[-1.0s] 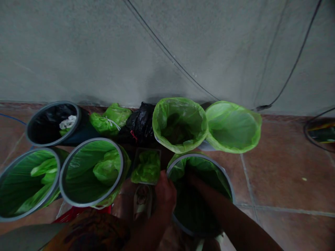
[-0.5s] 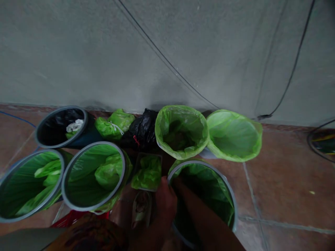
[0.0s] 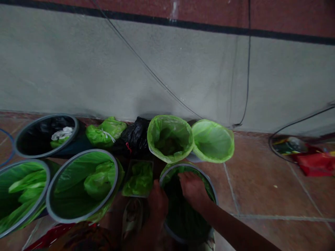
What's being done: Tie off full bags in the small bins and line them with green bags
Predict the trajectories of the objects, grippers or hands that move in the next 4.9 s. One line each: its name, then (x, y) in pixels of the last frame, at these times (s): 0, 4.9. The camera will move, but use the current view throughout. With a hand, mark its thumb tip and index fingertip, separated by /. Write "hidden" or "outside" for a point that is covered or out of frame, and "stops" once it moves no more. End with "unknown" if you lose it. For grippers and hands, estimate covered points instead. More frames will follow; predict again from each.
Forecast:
blue bin with grey rim: (188, 205) (244, 147)
green bin bag: (188, 202) (247, 143)
left hand: (158, 190)/(159, 183) (204, 152)/(201, 157)
right hand: (182, 180)/(178, 179) (265, 157)/(261, 160)

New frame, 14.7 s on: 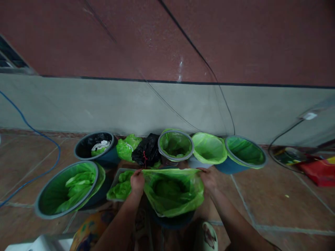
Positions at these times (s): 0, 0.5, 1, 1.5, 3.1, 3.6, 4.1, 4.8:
green drawstring bag: (173, 192) (174, 193) (174, 195) (173, 196) (174, 195) (173, 195) (175, 196) (179, 208)
right hand: (199, 173)/(195, 170) (194, 176)/(188, 175) (193, 176)/(186, 175) (191, 176)/(185, 176) (184, 175)/(184, 177) (182, 175)/(181, 178) (184, 171)/(182, 175) (177, 166)/(173, 161)

